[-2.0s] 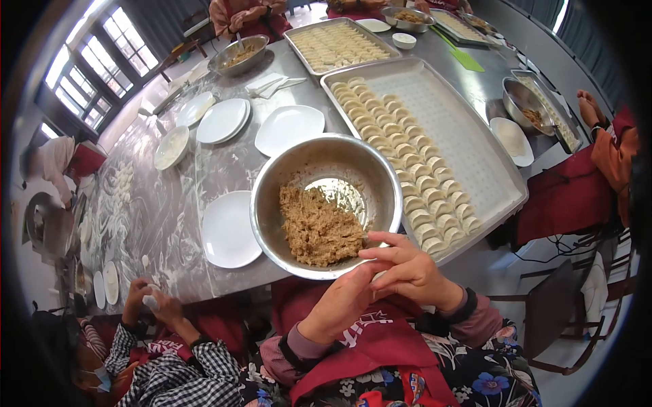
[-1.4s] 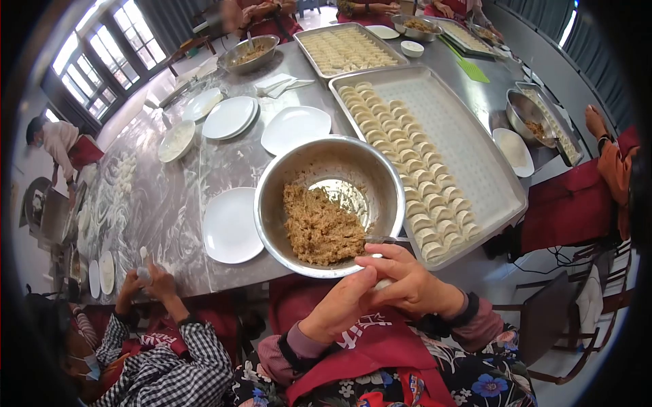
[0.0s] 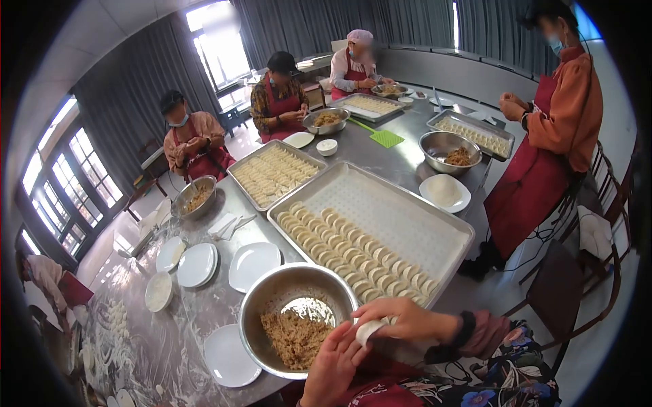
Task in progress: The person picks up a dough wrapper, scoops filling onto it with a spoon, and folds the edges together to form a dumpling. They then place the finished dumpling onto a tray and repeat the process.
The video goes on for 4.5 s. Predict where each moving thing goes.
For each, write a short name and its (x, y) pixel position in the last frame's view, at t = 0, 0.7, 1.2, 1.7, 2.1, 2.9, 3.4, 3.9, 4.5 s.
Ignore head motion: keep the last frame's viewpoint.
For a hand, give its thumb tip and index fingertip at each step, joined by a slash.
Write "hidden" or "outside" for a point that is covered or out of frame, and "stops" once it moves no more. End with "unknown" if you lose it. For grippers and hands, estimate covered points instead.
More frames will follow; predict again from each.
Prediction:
folded dumpling: (371, 329) hidden hidden hidden (317, 209) stops
white square plate: (232, 355) (232, 355) (232, 355) (232, 355) (232, 355) (230, 354) (206, 353) stops

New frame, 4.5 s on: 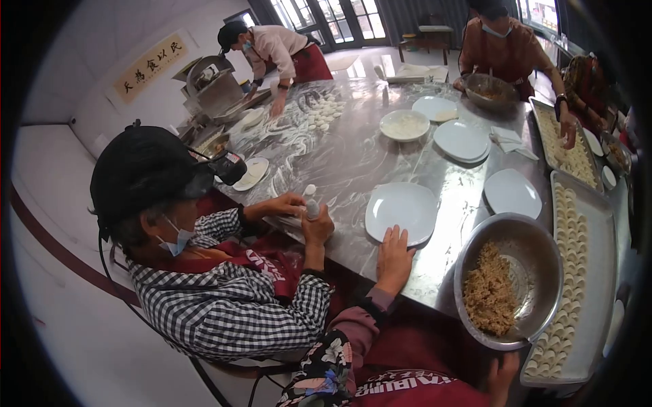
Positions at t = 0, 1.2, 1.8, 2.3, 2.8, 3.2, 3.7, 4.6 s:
white square plate: (401, 214) (405, 214) (405, 214) (400, 213) (405, 213) (403, 213) (401, 213) (417, 234)
left hand: (413, 251)/(404, 231) (411, 254)/(406, 233) (410, 255)/(403, 234) (414, 254)/(405, 233) (410, 255)/(404, 234) (410, 253)/(405, 232) (412, 252)/(405, 232) (422, 280)/(422, 260)
right hand: (495, 358)/(500, 349) (512, 338)/(516, 331) (496, 343)/(505, 333) (511, 338)/(515, 328) (501, 343)/(507, 336) (506, 340)/(512, 332) (501, 393)/(511, 384) unknown

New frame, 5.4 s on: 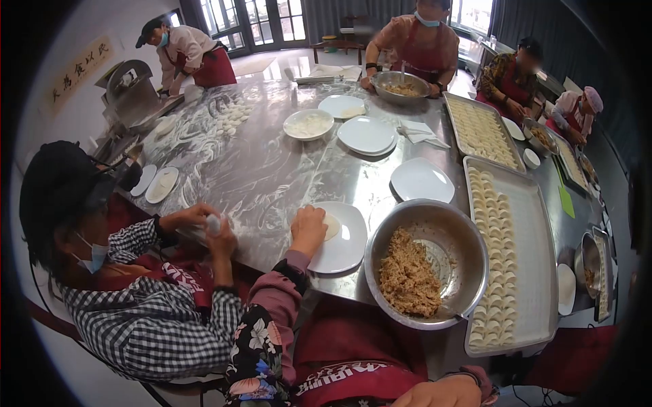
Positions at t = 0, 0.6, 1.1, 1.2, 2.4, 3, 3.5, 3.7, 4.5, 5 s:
round dough wrapper: (328, 226) (325, 231) (320, 226) (317, 231) (328, 264) (347, 278) (348, 282) (350, 282) (369, 288) (368, 287)
flat metal filling spoon: (455, 313) (455, 313) (455, 313) (455, 313) (456, 282) (454, 292) (452, 292) stops
left hand: (324, 227)/(322, 214) (323, 225)/(319, 215) (318, 227)/(316, 221) (314, 230)/(313, 223) (312, 263)/(325, 252) (326, 273)/(346, 261) (325, 276)/(345, 265) (329, 278)/(347, 266) (346, 282)/(368, 273) (347, 282)/(367, 273)
right hand: outside outside (494, 350)/(504, 338) (486, 338)/(500, 324) (476, 289)/(474, 284) (469, 296)/(469, 291) (462, 294)/(462, 290) (465, 298)/(463, 294) (476, 299)/(471, 298) (474, 296)/(469, 293)

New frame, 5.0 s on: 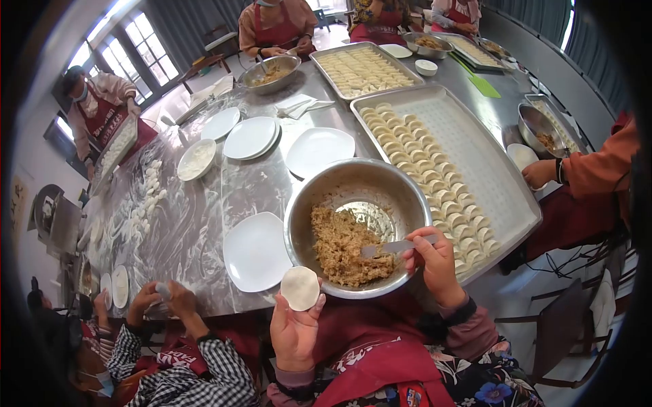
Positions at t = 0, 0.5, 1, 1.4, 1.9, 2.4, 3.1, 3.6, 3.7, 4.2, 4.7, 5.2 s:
round dough wrapper: (300, 288) (344, 268) (335, 268) (344, 278) (331, 285) (331, 278) (311, 282) (321, 274) (322, 273) (359, 305) (368, 310) (372, 315)
flat metal filling spoon: (396, 246) (379, 268) (383, 286) (382, 266) (369, 289) (397, 258) (396, 258) (393, 252) (392, 256) (415, 269) stops
left hand: (275, 295)/(292, 274) (307, 271)/(336, 250) (297, 275)/(330, 250) (303, 284)/(338, 259) (289, 293)/(324, 267) (284, 284)/(320, 263) (276, 289)/(305, 269) (292, 275)/(321, 259) (291, 275)/(320, 258) (318, 309)/(353, 285) (371, 321)/(367, 293) (372, 327)/(366, 295)
right hand: (417, 238)/(410, 237) (423, 278)/(414, 269) (414, 310)/(408, 304) (423, 251)/(414, 250) (412, 278)/(400, 274) (438, 258)/(428, 254) (420, 273)/(415, 266) (423, 254)/(424, 242) (416, 263)/(418, 251) (376, 326)/(375, 324) (378, 311)/(382, 306) (396, 307)/(391, 298)

